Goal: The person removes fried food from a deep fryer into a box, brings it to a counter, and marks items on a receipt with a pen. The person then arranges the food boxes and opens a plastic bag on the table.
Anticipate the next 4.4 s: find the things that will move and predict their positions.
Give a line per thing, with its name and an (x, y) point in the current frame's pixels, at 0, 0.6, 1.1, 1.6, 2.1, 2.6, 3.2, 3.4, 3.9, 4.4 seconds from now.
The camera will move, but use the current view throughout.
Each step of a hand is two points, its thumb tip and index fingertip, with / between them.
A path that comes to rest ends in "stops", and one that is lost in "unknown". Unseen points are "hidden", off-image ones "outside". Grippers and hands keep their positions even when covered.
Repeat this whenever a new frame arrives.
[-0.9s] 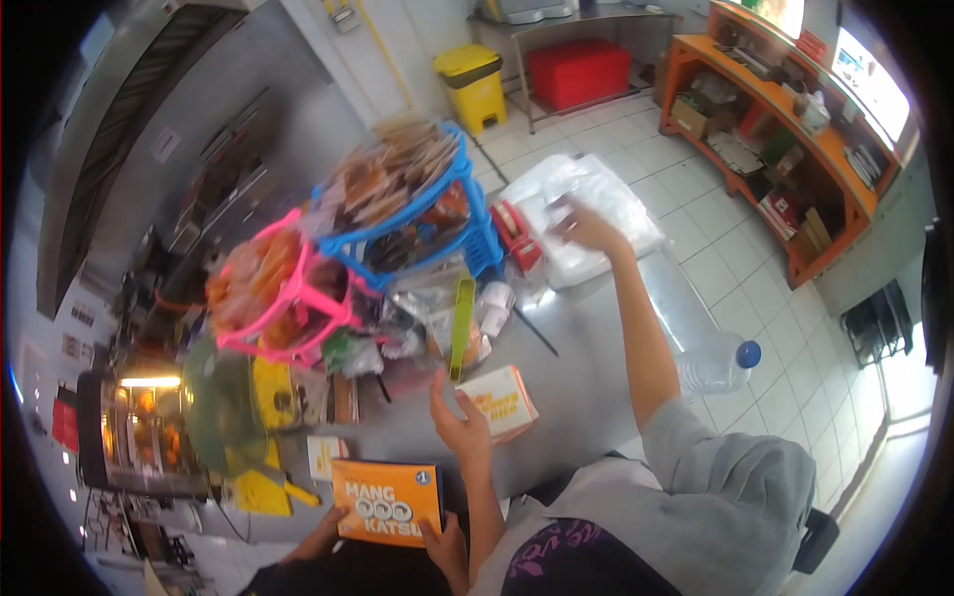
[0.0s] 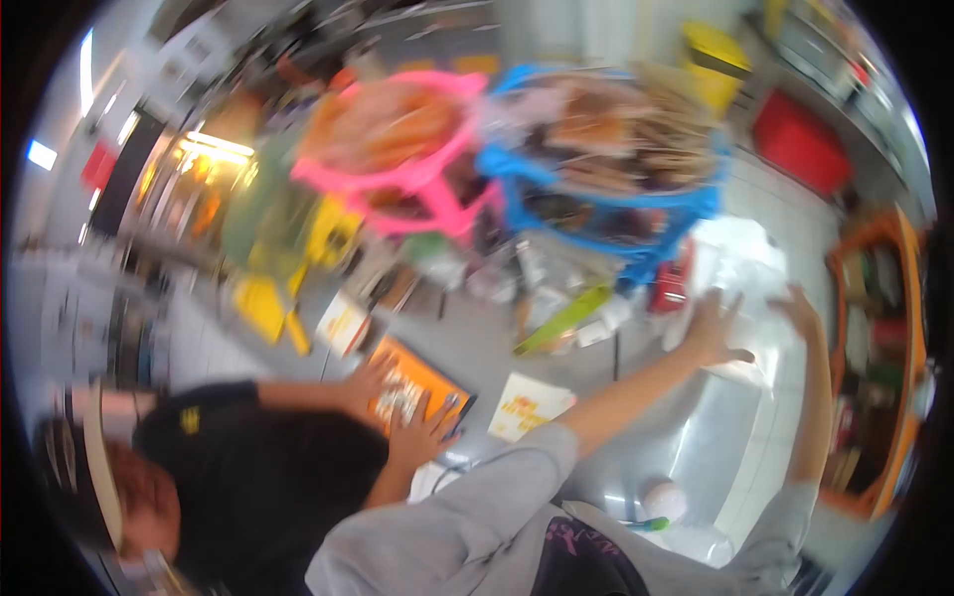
bundle of white plastic bags: (730, 280) (721, 266) (721, 265) (712, 260) (714, 259) (704, 246) (702, 231) (702, 228) (705, 222) (706, 230)
left hand: (747, 359)/(736, 287) (724, 300)/(714, 293) (718, 307)/(710, 286) (728, 321)/(716, 308) (727, 299)/(713, 290) (742, 312)/(719, 289) (739, 290)/(712, 262) (738, 286)/(710, 259) (736, 281)/(705, 251) (731, 281)/(700, 244)
right hand: (769, 300)/(787, 277) (771, 300)/(791, 290) (762, 290)/(790, 273) (774, 279)/(788, 245) (731, 313)/(770, 288) (765, 314)/(779, 274) (722, 300)/(750, 269) (728, 303)/(748, 272) (724, 305)/(745, 275) (750, 288)/(764, 266)

